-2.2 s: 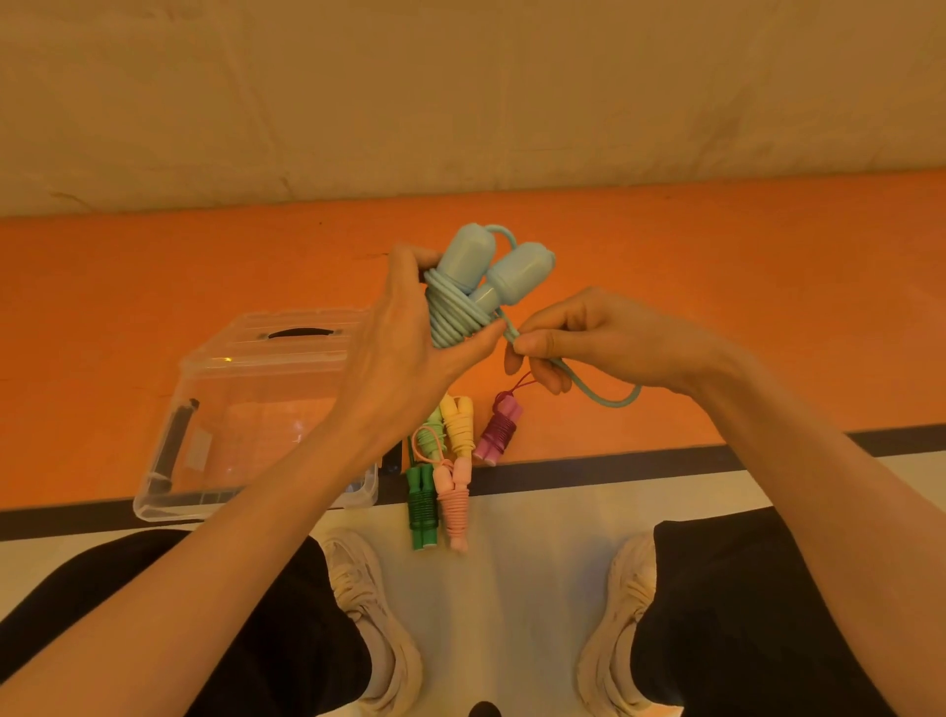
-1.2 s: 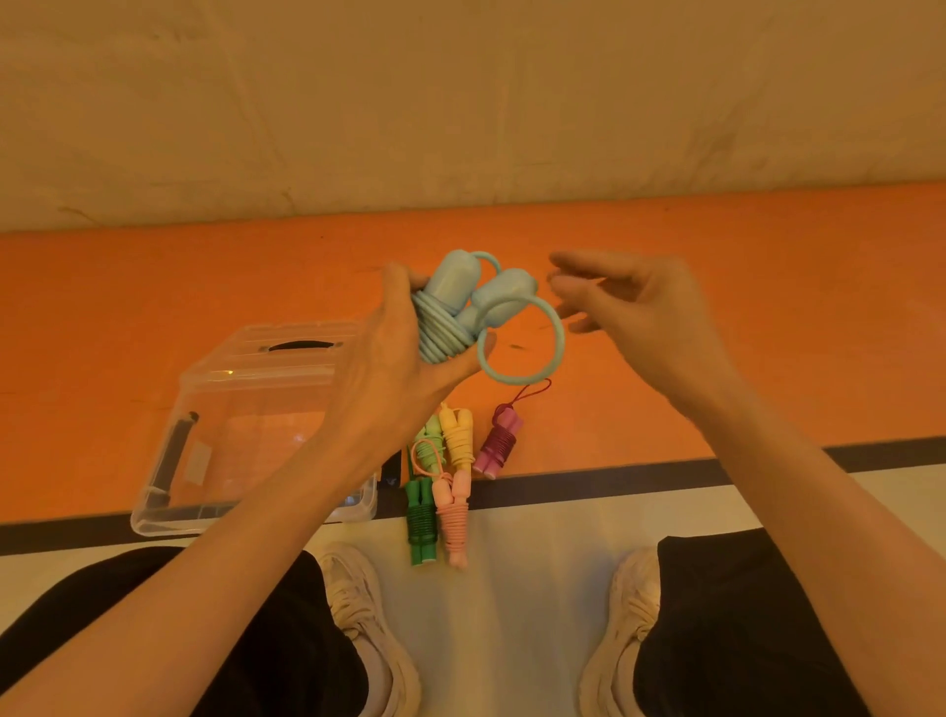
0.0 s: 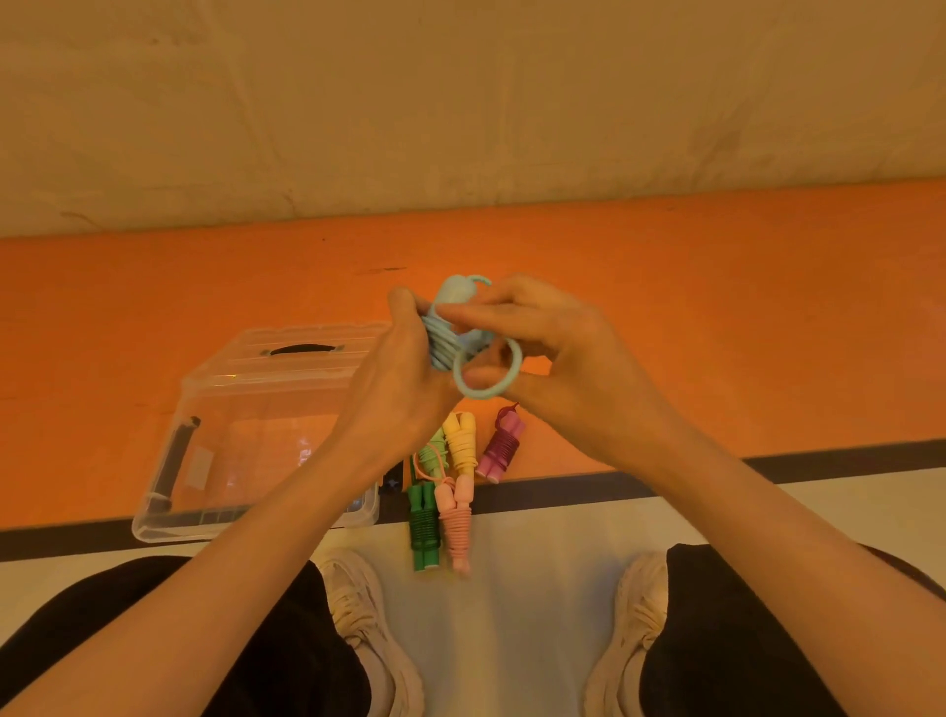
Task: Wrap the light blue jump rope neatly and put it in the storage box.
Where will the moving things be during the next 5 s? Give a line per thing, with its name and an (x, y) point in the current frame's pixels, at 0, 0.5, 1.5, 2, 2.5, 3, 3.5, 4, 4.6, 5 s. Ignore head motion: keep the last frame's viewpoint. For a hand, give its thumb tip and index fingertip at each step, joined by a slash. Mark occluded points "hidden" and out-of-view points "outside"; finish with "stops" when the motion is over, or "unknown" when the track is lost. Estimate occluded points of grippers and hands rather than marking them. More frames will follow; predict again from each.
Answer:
light blue jump rope: (452, 334) (448, 327) (449, 335) (457, 344) (467, 367) (475, 371) (489, 349) (489, 368) (499, 398) (493, 364)
left hand: (497, 356)/(441, 324) (499, 334)/(436, 319) (483, 320)/(457, 319) (487, 329)/(463, 330) (501, 352)/(484, 349) (508, 344)/(501, 354) (530, 371)/(482, 324) (520, 410)/(484, 334) (517, 431)/(514, 334) (522, 404)/(487, 330)
right hand: (458, 378)/(437, 295) (528, 252)/(531, 226) (558, 284)/(532, 281) (525, 299)/(521, 296) (538, 301)/(539, 327) (537, 311)/(539, 328) (550, 293)/(537, 316) (560, 336)/(537, 330) (583, 392)/(575, 396) (616, 271)/(608, 286)

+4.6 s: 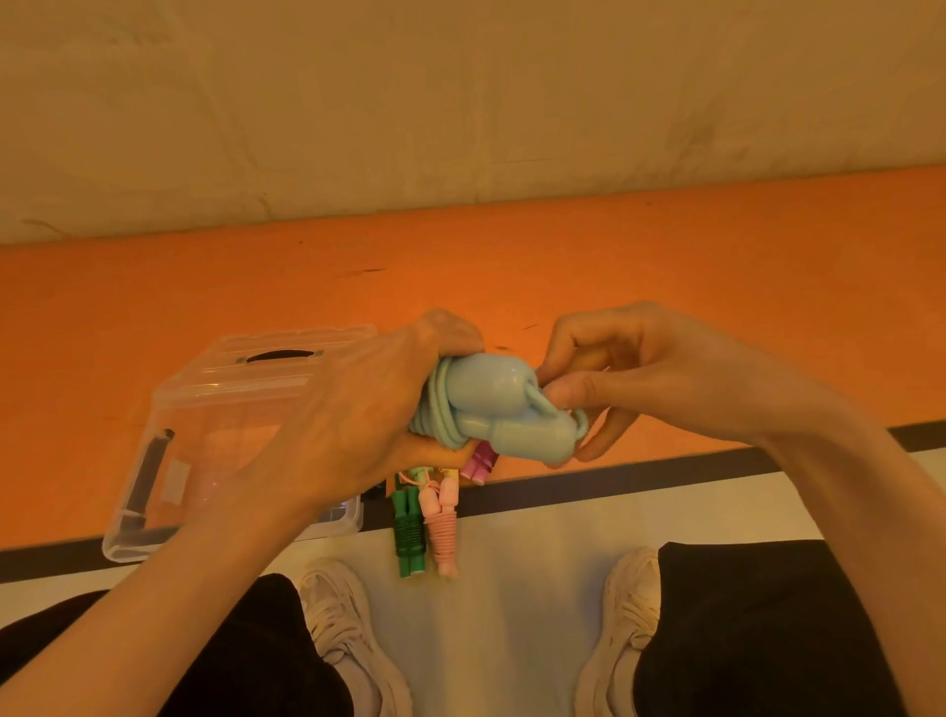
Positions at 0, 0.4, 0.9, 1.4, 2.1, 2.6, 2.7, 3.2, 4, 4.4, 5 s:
light blue jump rope: (466, 407) (459, 371) (457, 381) (470, 393) (475, 424) (477, 402) (480, 398) (458, 413) (475, 406) (466, 397) (467, 397)
left hand: (486, 439)/(480, 339) (490, 411)/(451, 335) (491, 427)/(455, 360) (495, 441)/(469, 370) (491, 481)/(485, 403) (496, 458)/(475, 387) (497, 453)/(478, 382) (496, 453)/(460, 391) (498, 384)/(499, 364) (488, 372)/(475, 362) (458, 352)/(469, 358)
right hand: (551, 398)/(545, 401) (582, 271)/(573, 287) (527, 352)/(516, 358) (531, 368)/(521, 363) (547, 394)/(524, 404) (546, 307)/(534, 315) (554, 295)/(542, 305) (559, 253)/(538, 272) (503, 304)/(507, 311) (507, 307)/(503, 318) (467, 383)/(463, 362)

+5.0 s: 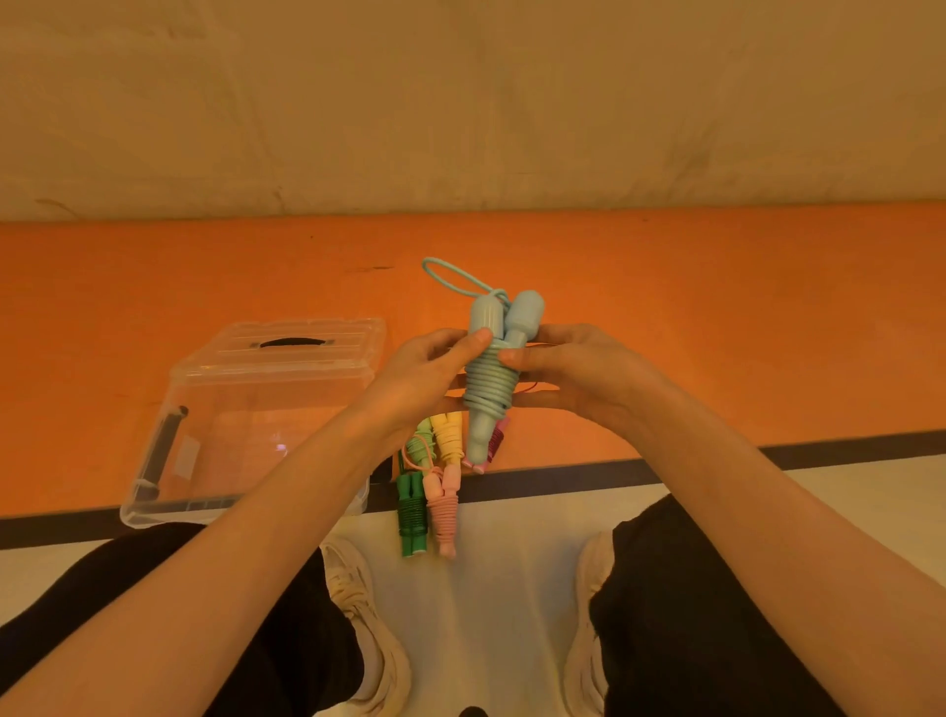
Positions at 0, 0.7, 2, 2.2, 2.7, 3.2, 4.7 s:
light blue jump rope: (492, 373) (486, 421) (490, 489) (489, 495) (491, 492) (468, 443) (343, 423)
pink jump rope: (443, 510) (443, 510) (443, 510) (448, 510) (452, 501) (400, 453) (318, 492)
left hand: (489, 331)/(494, 340) (475, 390)/(478, 394) (443, 480)/(426, 470) (440, 477)/(419, 477) (440, 473)/(417, 467) (398, 424)/(382, 423) (290, 484)/(270, 486)
right hand: (495, 359)/(490, 342) (480, 402)/(475, 393) (484, 466)/(481, 462) (483, 471)/(479, 467) (484, 471)/(479, 462) (457, 426)/(448, 419) (318, 412)/(312, 406)

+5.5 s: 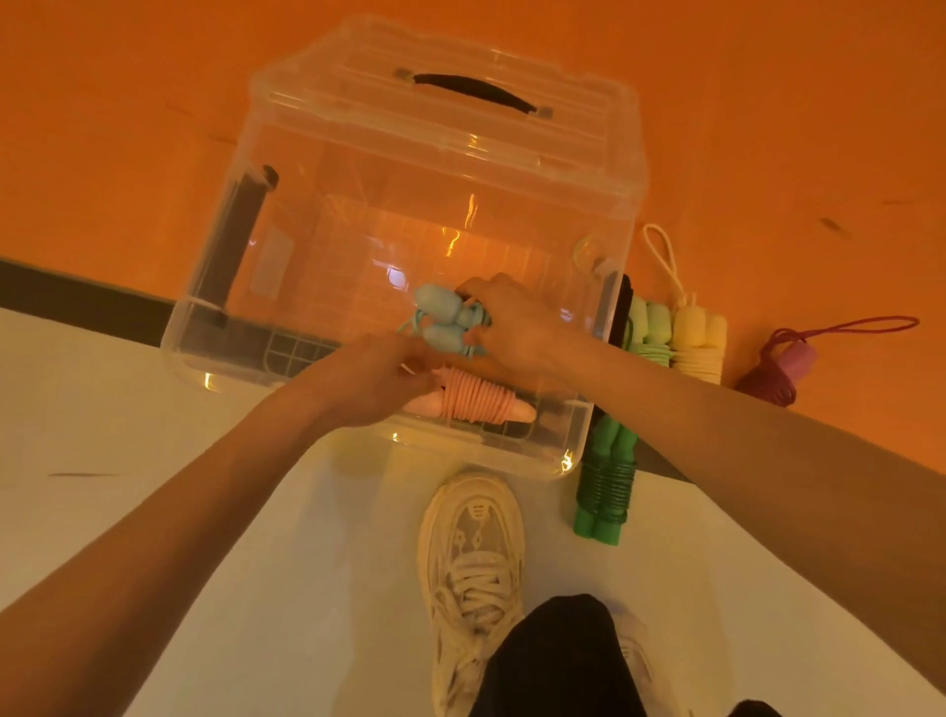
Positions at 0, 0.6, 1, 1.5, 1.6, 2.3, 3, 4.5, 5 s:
dark green jump rope: (606, 480) (606, 480) (606, 480) (602, 477) (601, 478) (795, 455) (814, 450) (475, 258) (513, 260)
purple jump rope: (773, 381) (773, 381) (773, 381) (773, 381) (773, 381) (773, 381) (786, 390) (363, 327) (377, 329)
left hand: (442, 374)/(445, 363) (442, 359)/(445, 325) (472, 357)/(471, 318) (642, 332)/(655, 284) (677, 347)/(681, 301) (766, 360)/(765, 329) (796, 384)/(794, 384) (330, 298)/(320, 288) (336, 299)/(329, 296)
right hand: (461, 334)/(455, 299) (464, 338)/(462, 306) (679, 315)/(666, 300) (595, 452)/(636, 442) (579, 449)/(632, 442) (801, 426)/(809, 415) (846, 414)/(802, 402) (489, 278)/(487, 233) (465, 338)/(454, 275)

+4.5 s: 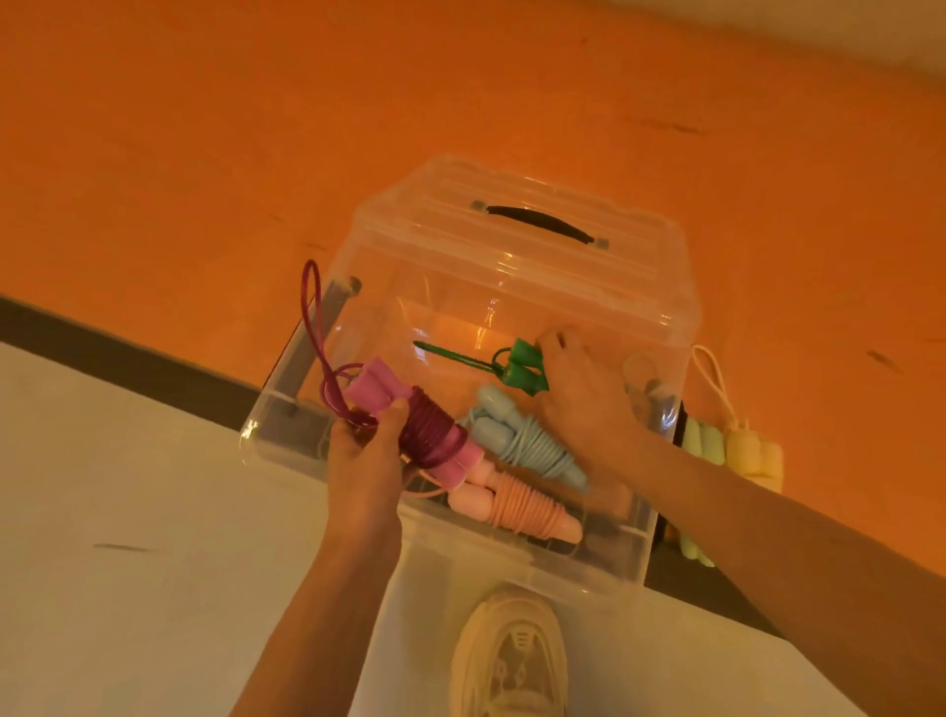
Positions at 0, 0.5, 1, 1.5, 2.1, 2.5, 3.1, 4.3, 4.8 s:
dark green jump rope: (529, 367) (565, 371) (555, 369) stops
purple jump rope: (420, 426) (429, 429) (423, 414) (376, 452) (399, 458) stops
light green jump rope: (702, 448) (702, 448) (702, 448) (702, 448) (702, 448) (702, 448) (714, 463) (821, 484) (714, 395)
yellow jump rope: (755, 461) (755, 461) (755, 461) (755, 461) (755, 461) (755, 461) (759, 483) (920, 507) (801, 453)
left hand: (399, 402)/(388, 388) (404, 403)/(395, 396) (406, 406)/(397, 397) (338, 440)/(348, 421) (386, 439)/(368, 420) (546, 419)/(528, 381) (796, 514)/(747, 447) (860, 467)/(793, 435) (703, 349)/(689, 353)
right hand: (543, 388)/(543, 345) (514, 443)/(508, 380) (419, 455)/(418, 393) (391, 474)/(393, 428) (407, 477)/(400, 428) (574, 472)/(561, 458) (748, 487)/(791, 463) (940, 498)/(860, 480) unknown

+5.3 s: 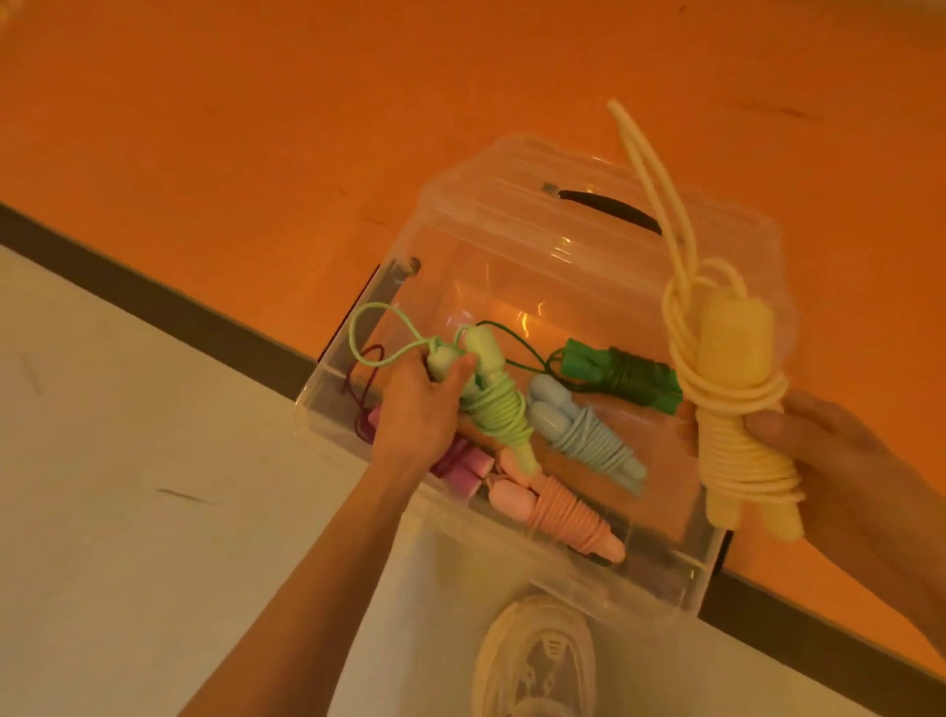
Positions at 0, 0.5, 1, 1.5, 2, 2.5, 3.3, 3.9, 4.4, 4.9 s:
light green jump rope: (492, 396) (482, 398) (487, 400) (481, 400) (479, 399) (482, 405) (461, 389) stops
yellow jump rope: (739, 411) (643, 389) (587, 357) (490, 308) (477, 319) (475, 316) (497, 316) stops
clear box lid with black handle: (606, 216) (606, 216) (606, 216) (606, 216) (606, 216) (606, 216) (606, 216) (607, 219) (578, 299) (544, 360)
left hand: (473, 346)/(454, 357) (458, 389)/(450, 399) (449, 412)/(466, 371) (447, 408)/(453, 367) (453, 412)/(458, 367) (459, 406)/(472, 335) (504, 181)/(495, 149) (451, 168)/(443, 163) (414, 252)/(401, 228) (362, 323)/(355, 285)
right hand: (762, 468)/(706, 407) (656, 417)/(611, 371) (580, 384)/(580, 337) (479, 332)/(493, 286) (483, 336)/(486, 288) (481, 366)/(491, 295) (719, 249)/(717, 225) (774, 260)/(775, 258) (761, 359)/(822, 318) (735, 423)/(787, 378)

